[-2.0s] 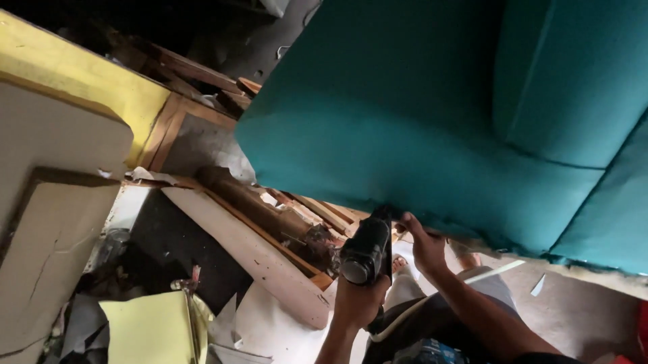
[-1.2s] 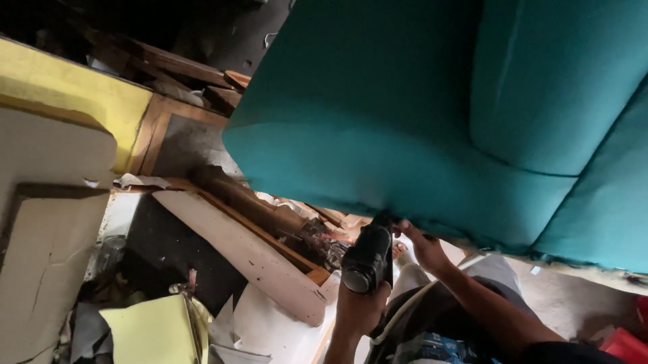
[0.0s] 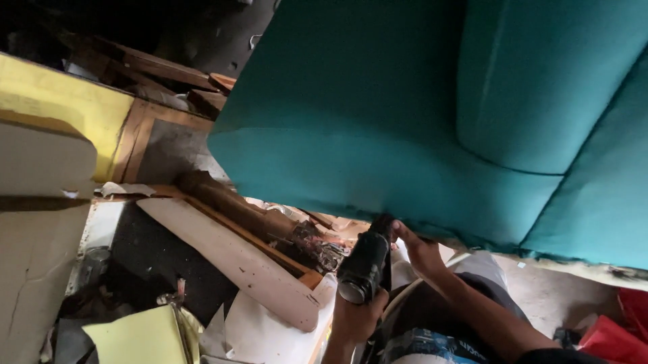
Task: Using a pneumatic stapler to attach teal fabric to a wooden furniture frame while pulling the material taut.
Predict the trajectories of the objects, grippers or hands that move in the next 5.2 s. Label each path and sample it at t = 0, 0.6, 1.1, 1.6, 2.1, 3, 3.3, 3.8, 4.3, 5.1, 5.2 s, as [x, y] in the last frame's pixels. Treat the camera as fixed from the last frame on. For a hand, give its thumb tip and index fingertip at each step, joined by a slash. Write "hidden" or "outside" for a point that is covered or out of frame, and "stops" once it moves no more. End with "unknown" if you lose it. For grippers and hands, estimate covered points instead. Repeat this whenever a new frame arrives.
black pneumatic stapler: [366, 265] [370, 259] [419, 271] [392, 282] [225, 274] [236, 217] [234, 214] [249, 218] [246, 220] [255, 219] [253, 217]
left hand: [385, 290]/[374, 270] [389, 292]/[383, 294] [445, 302]/[417, 265] [413, 317]/[393, 271] [253, 296]/[247, 312] [249, 242]/[243, 245] [247, 237]/[243, 223] [257, 240]/[250, 228] [261, 241]/[259, 232] [271, 237]/[271, 234] [270, 232]/[268, 233]
right hand: [394, 222]/[398, 241] [448, 238]/[450, 224] [446, 230]/[454, 213] [448, 235]/[451, 219] [298, 213]/[298, 203] [246, 206]/[262, 169] [244, 175]/[273, 156] [259, 181]/[292, 163] [275, 187]/[284, 183] [302, 187]/[320, 168] [293, 182]/[304, 172]

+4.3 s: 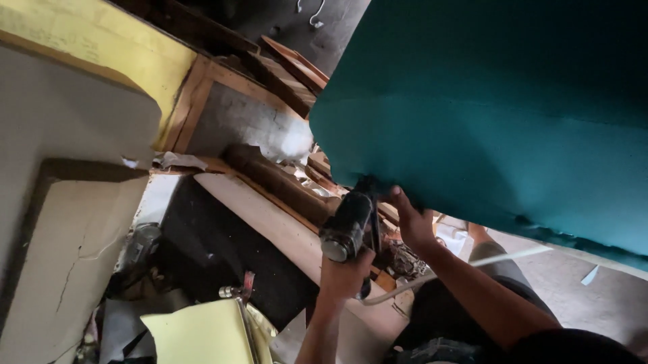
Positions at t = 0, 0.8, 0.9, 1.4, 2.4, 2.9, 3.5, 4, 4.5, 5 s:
black pneumatic stapler: [350, 223] [362, 223] [363, 222] [365, 216] [375, 229] [384, 230] [392, 239] [392, 236] [405, 245] [413, 247]
left hand: [371, 252]/[365, 240] [386, 249]/[381, 244] [387, 244]/[381, 243] [387, 243]/[380, 229] [396, 257]/[388, 234] [401, 260]/[396, 256] [409, 264]/[395, 233] [409, 264]/[396, 238] [429, 266]/[420, 237] [429, 275]/[403, 245]
right hand: [394, 188]/[391, 181] [433, 192]/[443, 168] [421, 185]/[431, 172] [406, 169]/[397, 169] [425, 188]/[430, 174] [424, 186]/[440, 161] [426, 197]/[442, 172] [431, 210]/[428, 209] [433, 215]/[435, 203] [439, 206]/[436, 203]

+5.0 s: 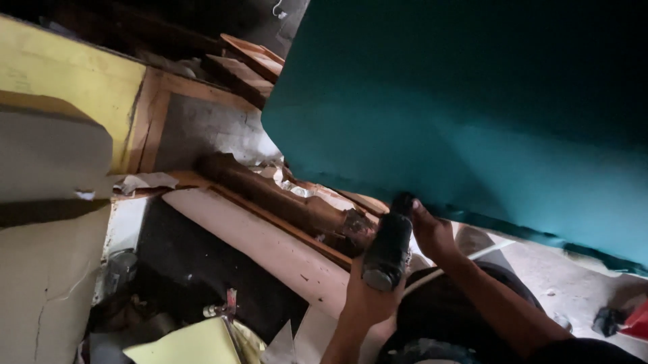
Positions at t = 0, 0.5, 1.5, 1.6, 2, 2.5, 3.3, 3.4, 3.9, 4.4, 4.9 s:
black pneumatic stapler: [389, 247] [389, 257] [326, 244] [320, 243] [261, 220] [228, 184] [252, 200] [247, 196] [247, 190] [247, 202] [266, 201]
left hand: [407, 274]/[380, 245] [405, 285]/[371, 253] [347, 267]/[342, 261] [339, 265]/[333, 269] [282, 244]/[273, 240] [251, 216]/[248, 235] [270, 223]/[272, 239] [266, 221]/[266, 238] [263, 216]/[261, 229] [265, 227]/[264, 238] [276, 218]/[280, 214]
right hand: [413, 200]/[410, 196] [421, 217]/[419, 211] [344, 169]/[331, 163] [334, 145]/[315, 143] [287, 134]/[294, 132] [290, 134]/[300, 133] [287, 135]/[315, 125] [284, 136]/[308, 122] [318, 161]/[319, 156] [312, 163]/[314, 161] [344, 175]/[336, 166]

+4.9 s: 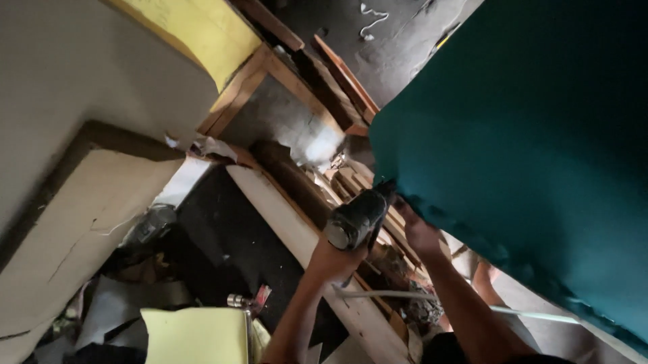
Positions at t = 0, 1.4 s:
black pneumatic stapler: [358, 218] [346, 234]
left hand: [365, 240]/[366, 237] [366, 263]/[360, 269]
right hand: [409, 213]/[407, 202] [416, 180]/[424, 170]

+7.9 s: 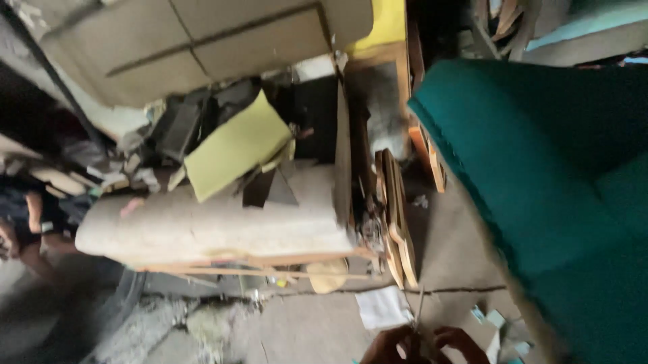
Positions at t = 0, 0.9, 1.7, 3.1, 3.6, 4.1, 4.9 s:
large dark-handled scissors: [416, 332] [391, 86] [426, 105] hidden [403, 98] [400, 92] [408, 98]
left hand: [403, 320]/[402, 328] [390, 88]/[393, 74] [418, 106]/[427, 91] unknown
right hand: [431, 338]/[431, 336] [434, 135]/[448, 123] [414, 89]/[420, 87] [408, 99]/[415, 94] [401, 125]/[407, 122] [419, 99]/[411, 100] [413, 92]/[399, 98]

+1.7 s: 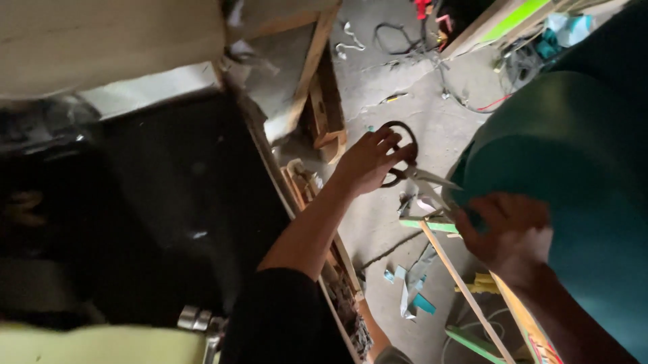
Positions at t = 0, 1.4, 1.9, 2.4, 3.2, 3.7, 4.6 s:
large dark-handled scissors: [410, 171] hidden [391, 177] [381, 164] [397, 176] [409, 186] [423, 197]
right hand: [453, 203]/[471, 205] [428, 206]/[424, 182] [437, 270]/[444, 262] [465, 224]/[445, 220] [469, 225]/[454, 246] [469, 228]/[454, 255] [426, 244]/[417, 266]

